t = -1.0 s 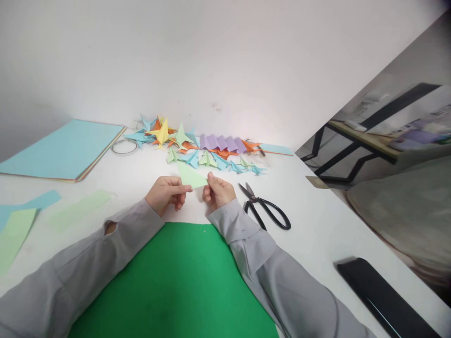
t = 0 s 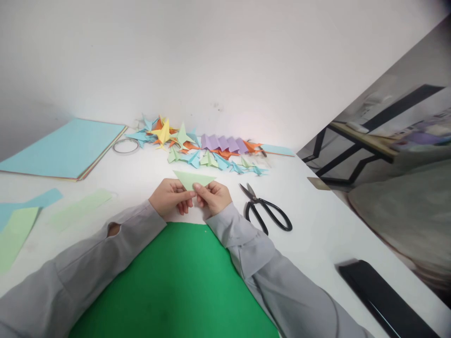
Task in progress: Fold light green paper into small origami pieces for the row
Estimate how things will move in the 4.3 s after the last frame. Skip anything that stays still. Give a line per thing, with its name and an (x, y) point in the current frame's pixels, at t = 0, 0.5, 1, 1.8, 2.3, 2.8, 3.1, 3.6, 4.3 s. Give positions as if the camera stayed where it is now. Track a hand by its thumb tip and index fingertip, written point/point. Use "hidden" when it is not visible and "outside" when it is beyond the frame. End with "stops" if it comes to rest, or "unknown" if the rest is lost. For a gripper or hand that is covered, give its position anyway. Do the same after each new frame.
left hand: (200, 194)/(192, 200) (200, 197)/(187, 206) (197, 192)/(190, 200) (195, 185)/(189, 189) (198, 184)/(187, 190) (190, 179)/(181, 186) (188, 176)/(179, 183) (187, 178)/(181, 180) (181, 174)/(179, 183)
right hand: (193, 184)/(201, 195) (187, 191)/(201, 206) (192, 191)/(198, 193) (191, 193)/(194, 195) (193, 191)/(196, 195) (198, 191)/(202, 197) (194, 191)/(201, 200) (186, 190)/(193, 201) (185, 193)/(194, 204)

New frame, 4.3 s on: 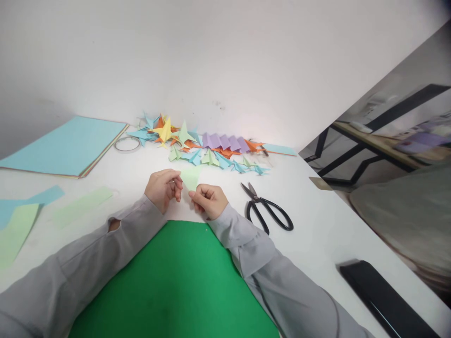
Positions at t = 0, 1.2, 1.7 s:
left hand: (182, 172)/(181, 181) (188, 174)/(182, 182) (194, 179)/(188, 182)

